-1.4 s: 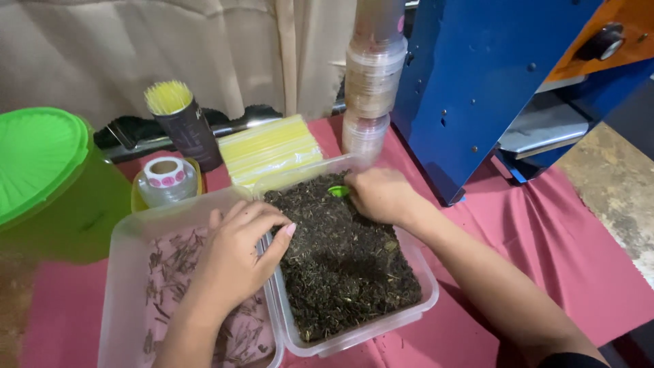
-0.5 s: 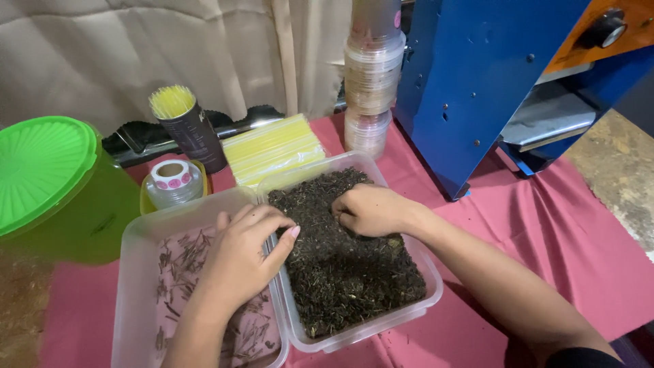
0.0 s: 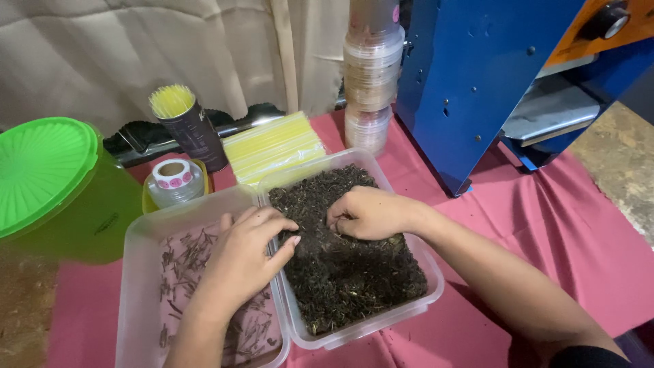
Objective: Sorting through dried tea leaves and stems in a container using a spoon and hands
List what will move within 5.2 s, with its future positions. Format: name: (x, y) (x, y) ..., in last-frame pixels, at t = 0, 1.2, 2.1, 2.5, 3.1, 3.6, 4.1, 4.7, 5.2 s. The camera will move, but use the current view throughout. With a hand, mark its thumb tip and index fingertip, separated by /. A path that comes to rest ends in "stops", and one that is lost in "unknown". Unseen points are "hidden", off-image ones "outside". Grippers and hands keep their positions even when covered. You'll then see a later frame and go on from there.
green plastic spoon: hidden (297, 193) (335, 232) (351, 186) (335, 160) (327, 194) (324, 187) (317, 206) (329, 225)
left hand: (297, 243)/(296, 231) (283, 224)/(282, 221) (283, 226)/(281, 225) stops
right hand: (335, 226)/(336, 234) (342, 209)/(308, 189) (369, 219)/(339, 230) (384, 178)/(356, 181) (364, 168)/(348, 155) (350, 206)/(342, 202) (351, 214)/(345, 191) (338, 216)/(335, 218) (336, 222)/(335, 227)

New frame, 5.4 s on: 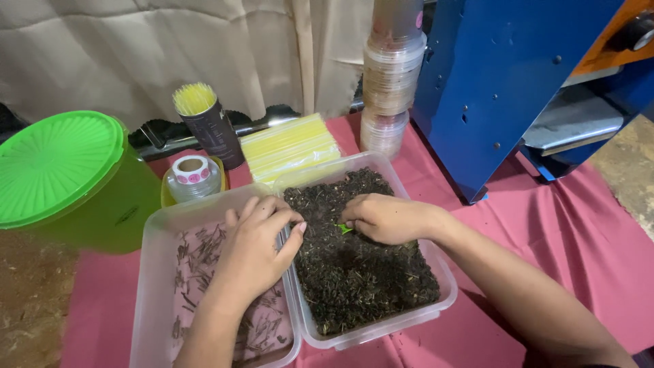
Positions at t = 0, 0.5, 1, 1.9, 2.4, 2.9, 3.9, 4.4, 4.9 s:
green plastic spoon: (345, 228) (349, 225) (349, 225) (345, 230) (344, 218) (320, 207) (313, 215) (314, 220) (327, 232)
left hand: (298, 227)/(298, 226) (299, 229)/(300, 228) (302, 248)/(301, 250) (311, 256)/(305, 258) (304, 240)/(298, 240) (297, 226)/(293, 228) (280, 211)/(277, 217) (284, 212)/(282, 217) (302, 228)/(302, 228)
right hand: (352, 224)/(350, 231) (351, 215)/(354, 226) (348, 213)/(354, 224) (353, 219)/(338, 229) (351, 209)/(344, 222) (367, 206)/(335, 199) (358, 209)/(330, 203) (360, 212)/(328, 208) (359, 210)/(329, 215)

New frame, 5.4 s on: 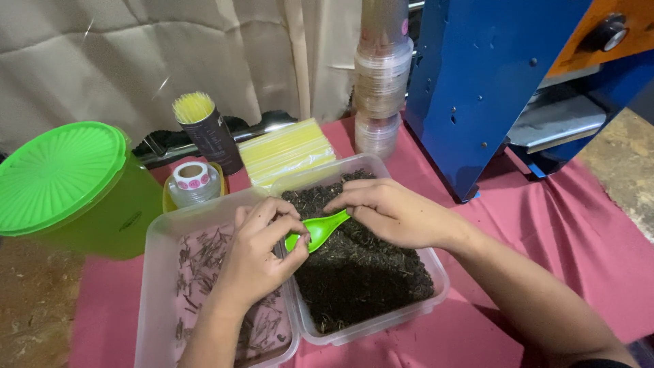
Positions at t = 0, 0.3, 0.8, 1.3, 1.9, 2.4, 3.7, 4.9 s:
green plastic spoon: (322, 228) (322, 227) (322, 227) (309, 235) (301, 229) (293, 221) (310, 241) (286, 215)
left hand: (306, 240)/(301, 238) (302, 241)/(300, 241) (307, 236)/(303, 230) (327, 255)/(312, 223) (313, 251)/(302, 223) (305, 238)/(295, 214) (329, 259)/(315, 235) (303, 229)/(286, 207)
right hand: (349, 207)/(324, 213) (348, 208)/(321, 212) (352, 203)/(325, 213) (348, 202)/(314, 211) (350, 204)/(321, 204) (341, 246)/(341, 242) (341, 231)/(340, 227) (350, 243)/(351, 238)

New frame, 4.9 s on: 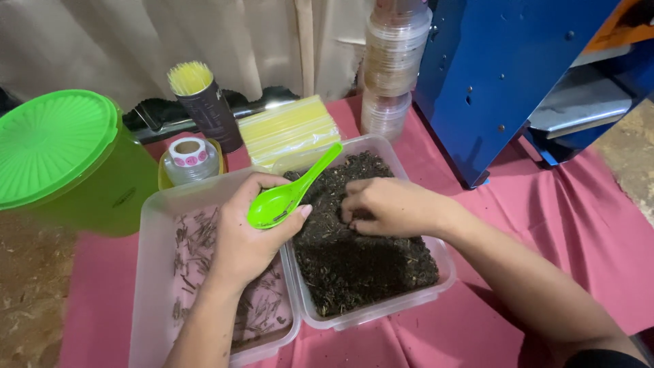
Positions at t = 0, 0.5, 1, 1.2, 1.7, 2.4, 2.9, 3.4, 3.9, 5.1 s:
green plastic spoon: (290, 194) (294, 196) (303, 198) (306, 200) stops
left hand: (308, 209)/(290, 187) (308, 212)/(294, 190) (314, 218)/(302, 194) (316, 225)/(304, 199) (312, 222)/(301, 199) (312, 224)/(299, 201) stops
right hand: (356, 226)/(356, 221) (351, 228)/(353, 223) (361, 222)/(358, 227) (389, 208)/(383, 213) (386, 195)/(387, 197) (364, 193)/(365, 185) (367, 191)/(367, 188) (367, 192)/(368, 188) (374, 153)/(377, 151) (369, 162)/(367, 158)

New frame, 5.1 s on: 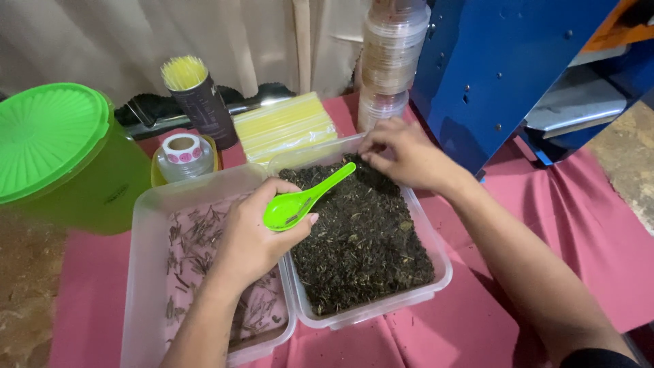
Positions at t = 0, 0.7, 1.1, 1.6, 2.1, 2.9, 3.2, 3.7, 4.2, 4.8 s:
green plastic spoon: (304, 200) (303, 199) (300, 199) (301, 199) (296, 194) (290, 188) (283, 183) stops
pile of dark dried tea leaves: (357, 236) (357, 236) (357, 236) (355, 237) (350, 243) (349, 245) (340, 253) (341, 248) (325, 264) (331, 253)
left hand: (310, 222)/(299, 200) (310, 223)/(297, 199) (309, 223)/(297, 198) (309, 221)/(295, 198) (307, 216)/(292, 194) (301, 209)/(284, 190) (295, 201)/(276, 182) (289, 201)/(272, 180) stops
right hand: (367, 159)/(365, 154) (363, 180)/(360, 175) (360, 177)/(358, 170) (357, 175)/(359, 177) (331, 182)/(327, 181) (317, 168)/(314, 163) (297, 176)/(287, 168) (302, 204)/(295, 197) (295, 227)/(299, 199) (302, 284)/(289, 212)

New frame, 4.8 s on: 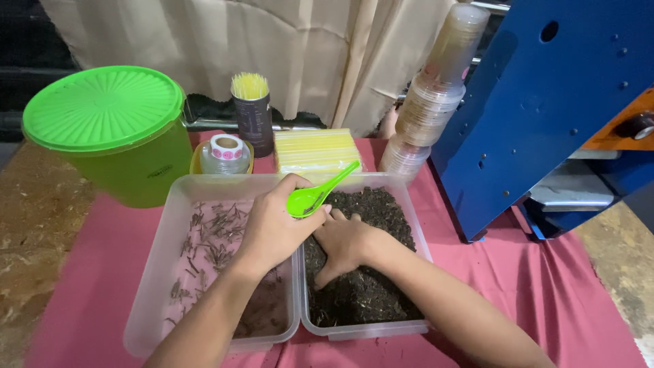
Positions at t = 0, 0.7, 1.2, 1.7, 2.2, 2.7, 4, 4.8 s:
right hand: (313, 292)/(310, 226) (319, 241)/(306, 216) (323, 219)/(315, 187) (336, 194)/(347, 213) (368, 317)/(335, 236) (368, 293)/(337, 249) (369, 228)/(359, 201) (333, 313)/(315, 278)

